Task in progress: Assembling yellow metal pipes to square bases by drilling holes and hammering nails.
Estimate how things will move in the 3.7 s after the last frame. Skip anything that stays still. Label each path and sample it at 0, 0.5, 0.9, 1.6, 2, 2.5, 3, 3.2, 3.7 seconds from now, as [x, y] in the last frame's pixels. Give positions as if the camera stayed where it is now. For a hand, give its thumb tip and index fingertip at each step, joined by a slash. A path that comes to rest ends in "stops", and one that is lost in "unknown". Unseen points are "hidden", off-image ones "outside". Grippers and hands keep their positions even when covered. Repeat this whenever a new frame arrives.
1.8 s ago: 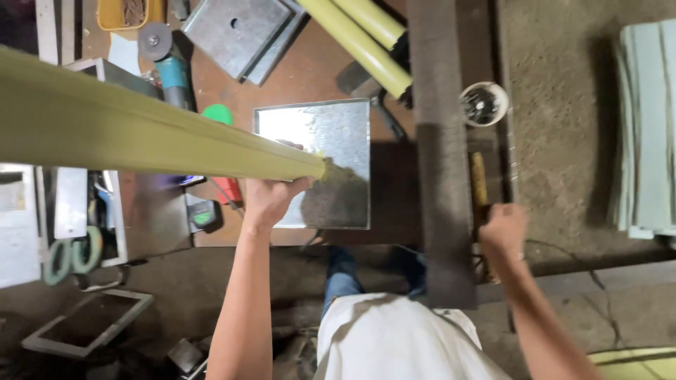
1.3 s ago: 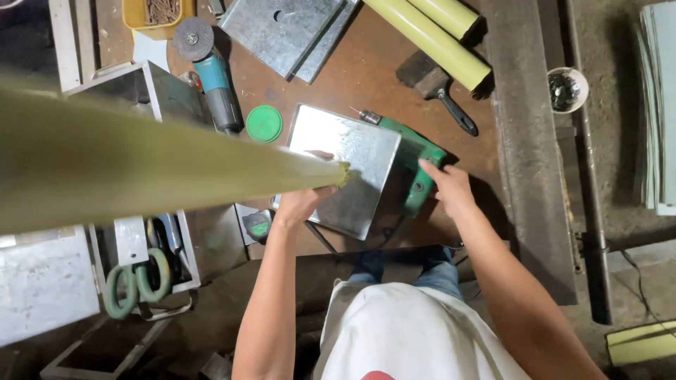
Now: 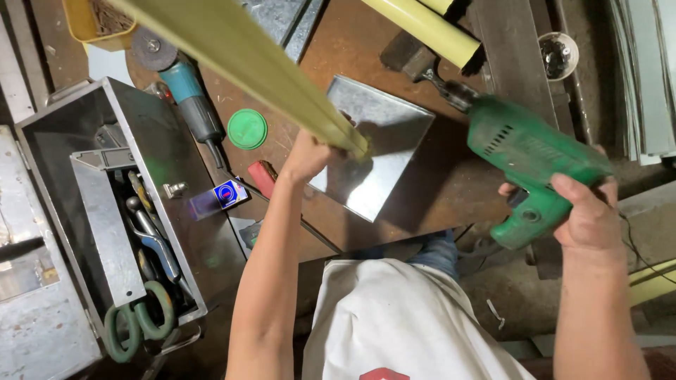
yellow metal pipe with square base: [283, 87] [369, 86] [406, 75] [431, 87] [427, 87] [427, 82] [358, 110] [346, 123] [348, 124]
green electric drill: [533, 156] [411, 166] [376, 161] [353, 159] [349, 160] [347, 162] [366, 169] [367, 169] [355, 162]
left hand: [345, 151]/[348, 128] [353, 145]/[353, 118] [360, 149]/[357, 120] [356, 151]/[358, 127] [356, 150]/[359, 125] [367, 153]/[358, 118] [392, 138]/[338, 102] [387, 144]/[329, 109] [404, 142]/[315, 135]
right hand: [568, 177]/[540, 145] [432, 182]/[455, 149] [410, 172]/[433, 134] [396, 172]/[416, 125] [394, 171]/[411, 121] [391, 169]/[395, 134] [395, 175]/[390, 131] [394, 170]/[387, 123] [419, 175]/[397, 133]

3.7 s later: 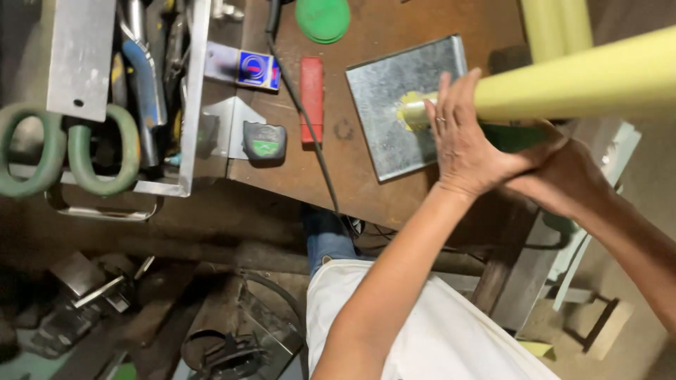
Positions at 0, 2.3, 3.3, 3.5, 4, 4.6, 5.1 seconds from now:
yellow metal pipe with square base: [518, 93] [506, 99] [523, 94] [512, 100] [527, 94] [475, 8] outside
green electric drill: [512, 137] [512, 144] [504, 143] [481, 146] [496, 150] [535, 179] [448, 142]
left hand: [552, 150]/[473, 78] [546, 140]/[472, 79] [532, 149]/[492, 68] [444, 118]/[467, 71] [438, 110]/[459, 78] [441, 87]/[445, 39] [539, 61]/[551, 5]
right hand: [497, 184]/[504, 133] [577, 146]/[594, 93] [495, 179]/[502, 124] [482, 171]/[492, 128] [489, 175]/[515, 152] [546, 184]/[534, 175] [462, 149]/[444, 162]

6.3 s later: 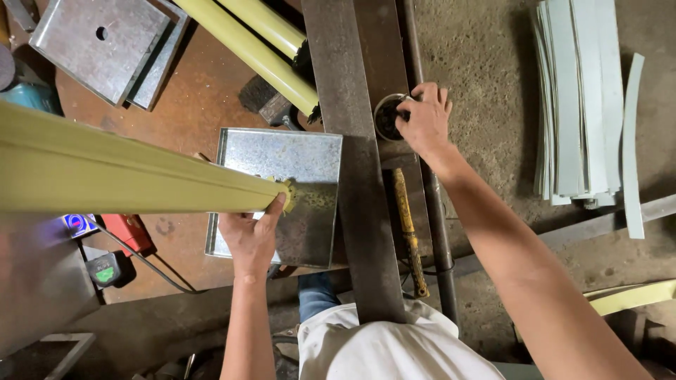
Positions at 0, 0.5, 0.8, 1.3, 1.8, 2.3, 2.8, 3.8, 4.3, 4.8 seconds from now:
yellow metal pipe with square base: [185, 179] [180, 186] [178, 186] [176, 187] [182, 170] [196, 170] [205, 165] [209, 169] [217, 168] [209, 170]
left hand: [280, 195]/[261, 186] [280, 198]/[262, 190] [277, 198]/[257, 188] [278, 197]/[256, 185] [269, 182]/[259, 175] [254, 181]/[269, 175] [242, 188]/[260, 171] [259, 188]/[275, 173] [263, 194]/[276, 177] [267, 188]/[284, 173]
right hand: [401, 119]/[401, 113] [400, 116]/[400, 113] [398, 116]/[398, 107] [398, 115]/[396, 108] [340, 189]/[333, 177] [320, 192]/[317, 184] [322, 198]/[317, 188] [318, 209]/[314, 199] [324, 204]/[316, 194] [325, 206]/[338, 191]

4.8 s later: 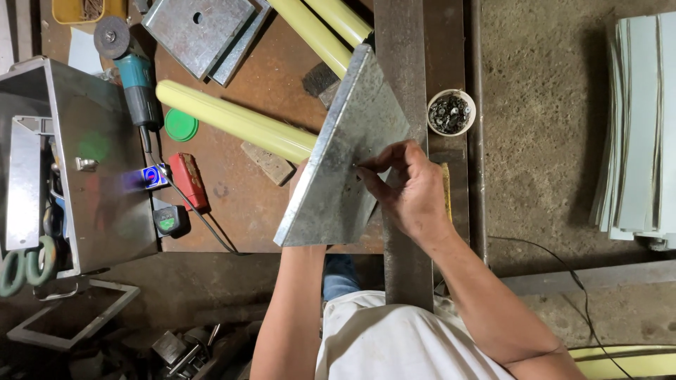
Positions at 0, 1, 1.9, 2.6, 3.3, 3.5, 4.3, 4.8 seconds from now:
yellow metal pipe with square base: [269, 134] [271, 132] [358, 83] [329, 94] [331, 88] [333, 86] [359, 86] [362, 88]
left hand: [316, 157]/[332, 148] [357, 159]/[338, 146] [420, 152]/[409, 136] [400, 149]/[391, 142] [395, 146]/[383, 137] [396, 145]/[382, 136] [390, 150]/[373, 128] [388, 152]/[368, 126]
right hand: [365, 176]/[379, 162] [441, 157]/[413, 154] [447, 150]/[441, 149] [442, 146]/[441, 142] [467, 111]/[466, 109] [477, 104]/[477, 104] [413, 155]/[401, 142] [407, 155]/[400, 145]

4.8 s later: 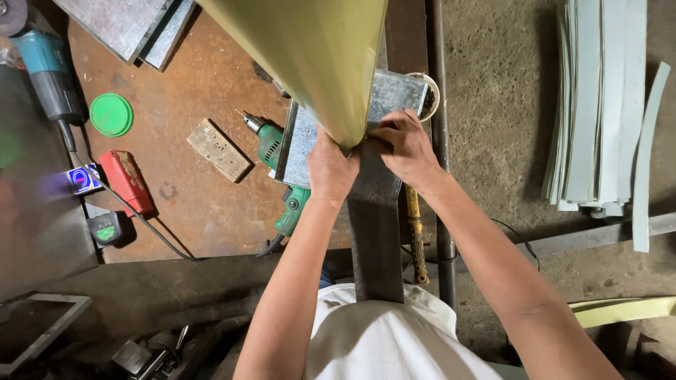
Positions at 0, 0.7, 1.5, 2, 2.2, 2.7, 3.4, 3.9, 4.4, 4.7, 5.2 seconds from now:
yellow metal pipe with square base: [325, 74] [318, 68] [281, 79] [301, 71] [323, 71] [350, 76] [358, 74] [362, 73] [363, 72] [362, 68] [374, 62]
yellow-handled hammer: [413, 211] [413, 211] [413, 211] [413, 211] [413, 211] [413, 211] [413, 211] [413, 211] [465, 202] [415, 192] [400, 188]
left hand: [358, 145]/[335, 117] [358, 145]/[339, 121] [363, 144]/[349, 130] [363, 144]/[345, 128] [362, 146]/[338, 122] [362, 146]/[332, 122] [359, 150]/[332, 121] [363, 147]/[336, 117] stops
right hand: [378, 148]/[370, 138] [386, 132]/[389, 119] [432, 89]/[428, 84] [441, 91]/[437, 87] [421, 123]/[418, 120] [387, 160]/[386, 147] [372, 147]/[371, 139] [441, 194]/[447, 184] [457, 204]/[460, 210] [416, 202]/[418, 208] [399, 199]/[415, 207]

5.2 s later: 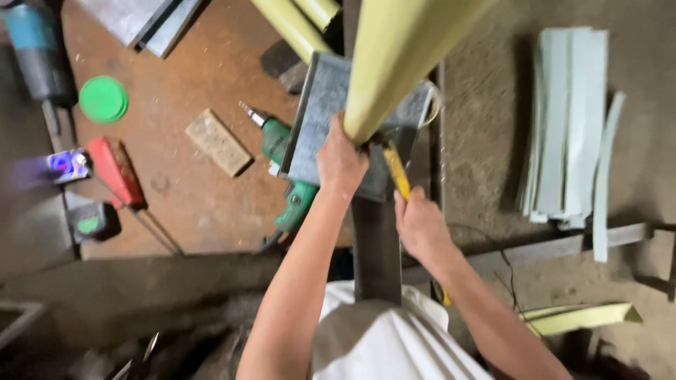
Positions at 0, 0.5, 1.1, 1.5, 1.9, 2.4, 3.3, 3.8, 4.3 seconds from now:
yellow metal pipe with square base: [386, 69] [390, 69] [377, 76] [369, 77] [367, 75] [361, 74] [376, 78] [368, 76] [363, 78]
yellow-handled hammer: [404, 188] [409, 182] [431, 204] [417, 214] stops
right hand: [401, 199]/[415, 209] [407, 189]/[419, 200] [425, 204]/[429, 217] [397, 164]/[403, 155] [392, 144]/[393, 135] [403, 134]/[402, 134] [377, 140]/[375, 138] [374, 145]/[375, 143] [442, 118]/[437, 112]

